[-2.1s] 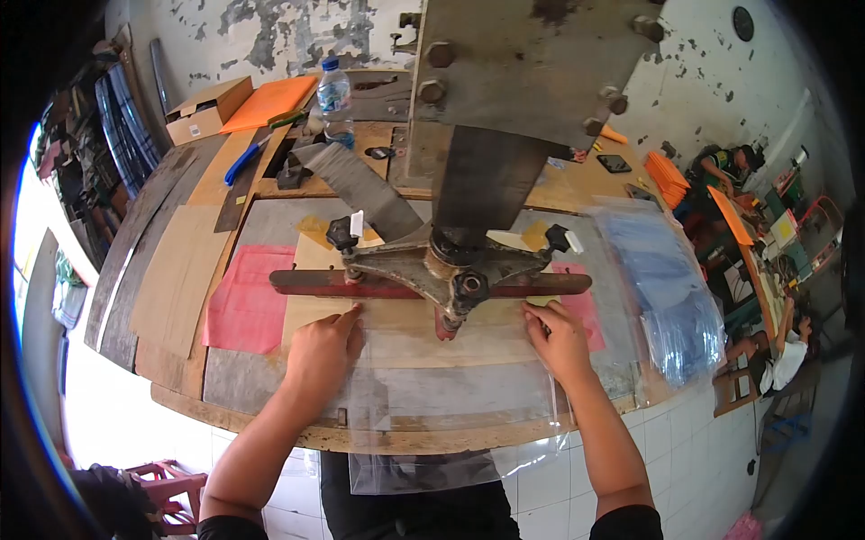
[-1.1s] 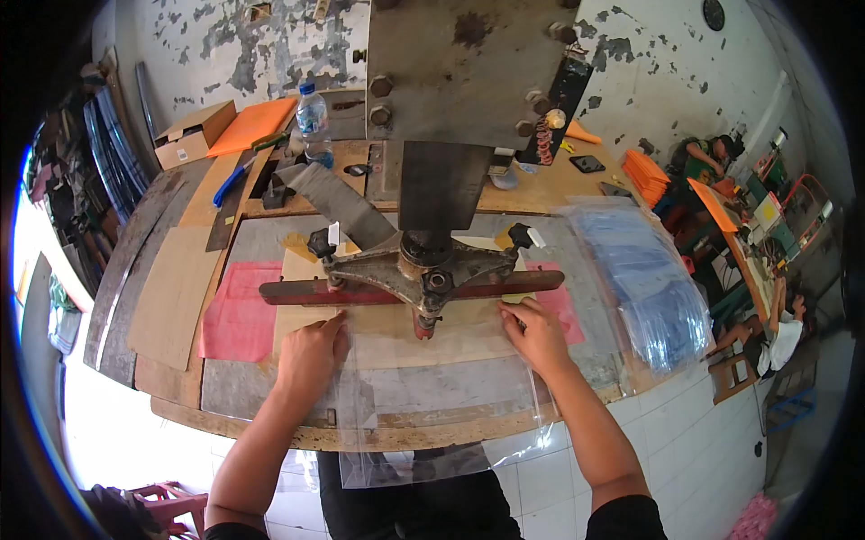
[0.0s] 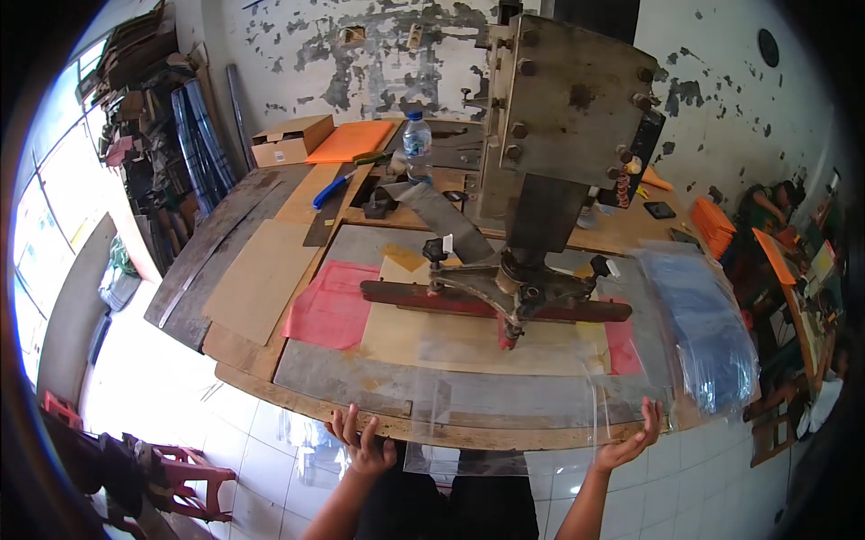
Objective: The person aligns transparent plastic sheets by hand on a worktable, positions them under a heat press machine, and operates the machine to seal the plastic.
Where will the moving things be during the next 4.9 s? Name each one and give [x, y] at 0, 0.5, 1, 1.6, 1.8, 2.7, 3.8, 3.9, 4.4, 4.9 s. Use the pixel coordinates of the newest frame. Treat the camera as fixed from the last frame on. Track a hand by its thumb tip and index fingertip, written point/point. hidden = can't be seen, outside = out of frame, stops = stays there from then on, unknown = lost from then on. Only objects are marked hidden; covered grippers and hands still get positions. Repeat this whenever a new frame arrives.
right hand: [640, 433]/[642, 405] [623, 438]/[638, 412] stops

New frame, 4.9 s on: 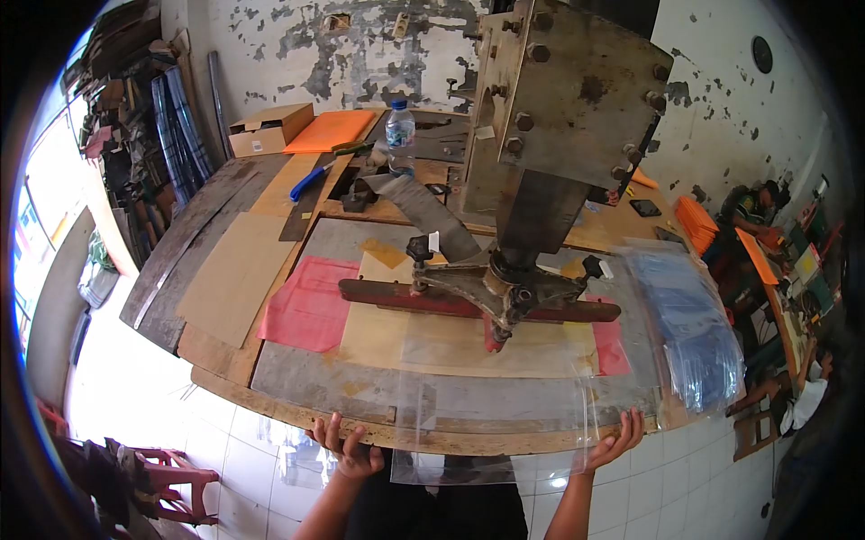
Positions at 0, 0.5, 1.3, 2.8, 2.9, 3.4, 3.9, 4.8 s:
clear plastic sleeve: [493, 405] [493, 405] [493, 405] [493, 395] [492, 415] [502, 442] [486, 418] [484, 418]
left hand: [376, 448]/[359, 428] [377, 447]/[359, 429] [376, 443]/[361, 424] [370, 451]/[358, 428] [368, 454]/[357, 429] [409, 425]/[382, 372] [396, 383]/[393, 363] [396, 382]/[393, 363]
right hand: [612, 437]/[625, 414] [613, 438]/[626, 412] [614, 436]/[624, 415] [585, 345]/[585, 351] [596, 347]/[594, 353] [625, 397]/[621, 397] [594, 384]/[594, 379] [590, 386]/[593, 377]

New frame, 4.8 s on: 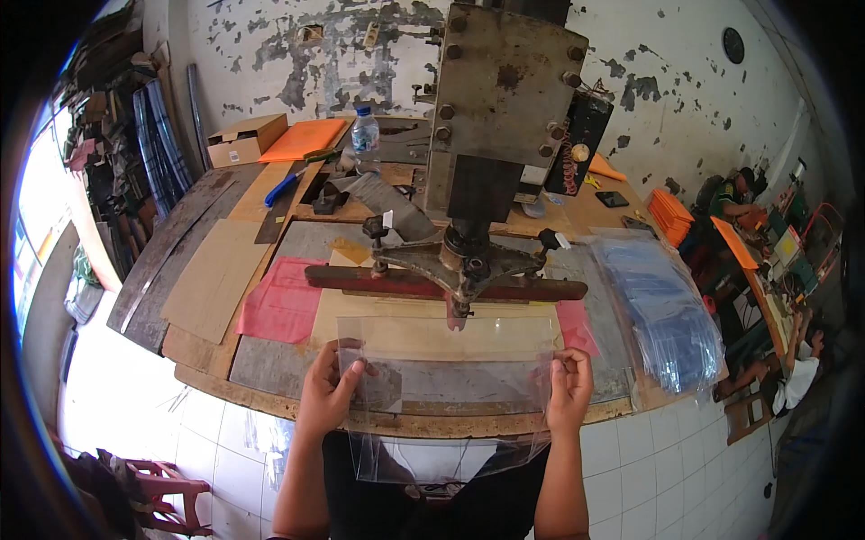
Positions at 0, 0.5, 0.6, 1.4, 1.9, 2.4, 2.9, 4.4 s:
clear plastic sleeve: [450, 400] [448, 402] [448, 404] [457, 417] [448, 425] [441, 439] [447, 440] [472, 481]
left hand: [360, 363]/[357, 346] [359, 369]/[358, 348] [362, 372]/[360, 350] [364, 396]/[357, 390] [352, 414]/[332, 415] [314, 420]/[319, 418] [296, 411]/[303, 408] [467, 511]/[462, 474]
right hand: [553, 364]/[556, 356] [558, 362]/[556, 351] [559, 361]/[561, 347] [561, 397]/[574, 388] [548, 421]/[569, 415] [543, 444]/[559, 405] [565, 413]/[566, 405] [521, 452]/[522, 441]

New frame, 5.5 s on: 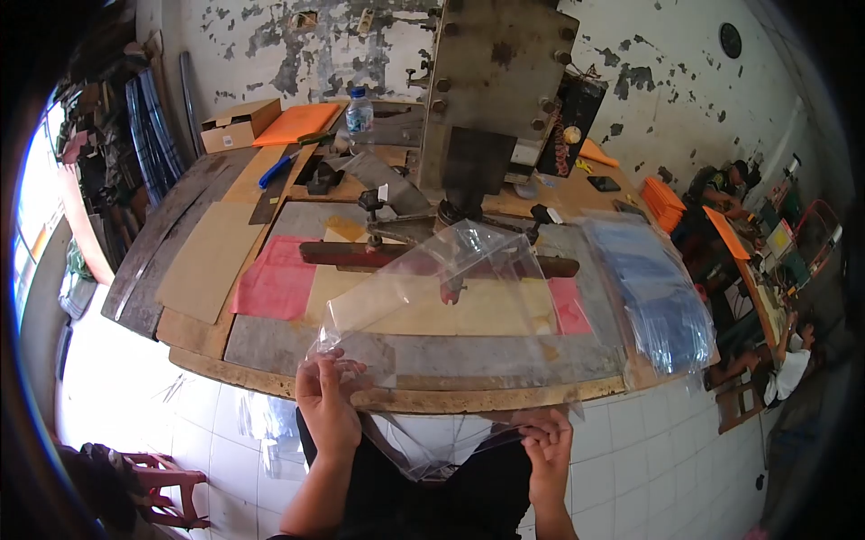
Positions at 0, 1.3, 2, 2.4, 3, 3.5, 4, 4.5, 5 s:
clear plastic sleeve: [439, 344] [519, 430] [500, 465] [514, 457] [528, 458] [528, 442] [543, 449] [451, 421] [445, 463]
left hand: [322, 362]/[332, 357] [478, 466]/[451, 444] [456, 420]/[475, 378] [473, 431]/[490, 390] [468, 427]/[473, 407] [449, 442]/[455, 404] [449, 428]/[451, 404] [390, 358]/[385, 336] [464, 429]/[465, 409]
right hand: [530, 436]/[548, 415] [528, 444]/[546, 373] [526, 464]/[460, 429] [560, 446]/[504, 414] [540, 455]/[513, 408] [544, 443]/[534, 387] [494, 443]/[493, 395] [456, 511]/[448, 494] [513, 449]/[525, 416]

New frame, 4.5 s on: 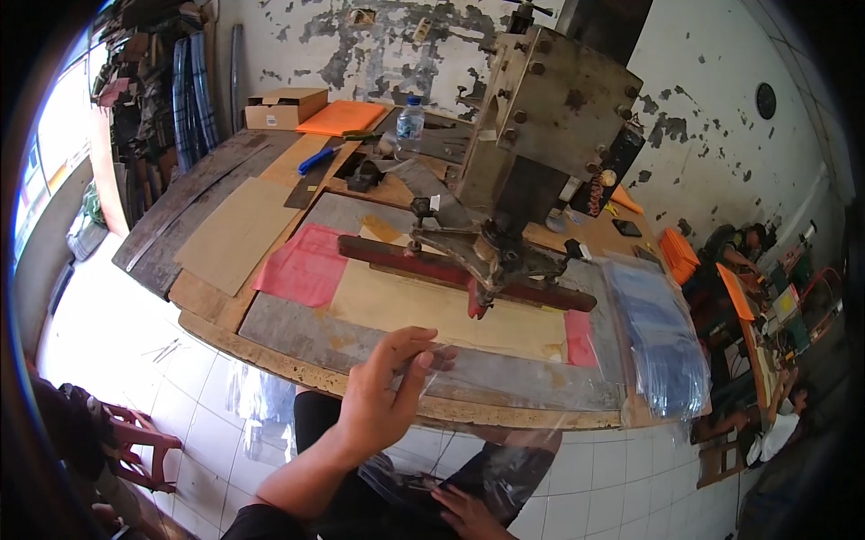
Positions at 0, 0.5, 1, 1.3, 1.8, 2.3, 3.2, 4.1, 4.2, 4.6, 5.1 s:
clear plastic sleeve: [473, 425] [464, 463] [467, 474] [463, 473] [463, 466] [466, 460] [474, 434] [447, 425] [446, 421] [447, 419] [464, 428]
left hand: [425, 358]/[424, 337] [485, 434]/[494, 413] [472, 439]/[478, 419] [472, 432]/[480, 406] [472, 419]/[468, 407] [489, 418]/[480, 401] [441, 422]/[432, 404] [404, 330]/[398, 315] [396, 335]/[392, 319] [395, 345]/[395, 322] [406, 361]/[411, 347]
right hand: [441, 520]/[437, 502] [527, 457]/[545, 427] [497, 454]/[504, 438] [501, 444]/[506, 431] [499, 424]/[507, 402] [503, 432]/[507, 424] [559, 406]/[556, 382] [543, 368]/[544, 365] [542, 369]/[544, 364] [540, 371]/[542, 361] [545, 375]/[546, 370]

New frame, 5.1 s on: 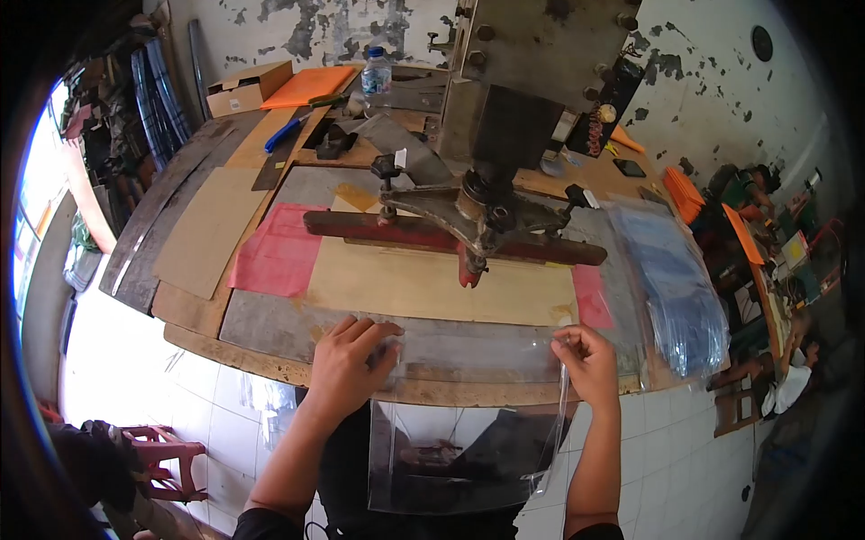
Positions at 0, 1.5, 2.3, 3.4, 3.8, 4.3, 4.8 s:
clear plastic sleeve: [466, 416] [482, 389] [490, 398] [486, 405] [473, 400] [481, 400] [462, 397]
left hand: [393, 347]/[396, 332] [462, 405]/[462, 355] [462, 404]/[466, 358] [453, 399]/[440, 348] [449, 398]/[451, 352] [445, 398]/[438, 347] [383, 437]/[359, 409]
right hand: [555, 345]/[556, 339] [497, 394]/[518, 348] [522, 383]/[551, 342] [529, 387]/[561, 347] [466, 405]/[485, 358] [531, 389]/[552, 350] [532, 388]/[551, 350]

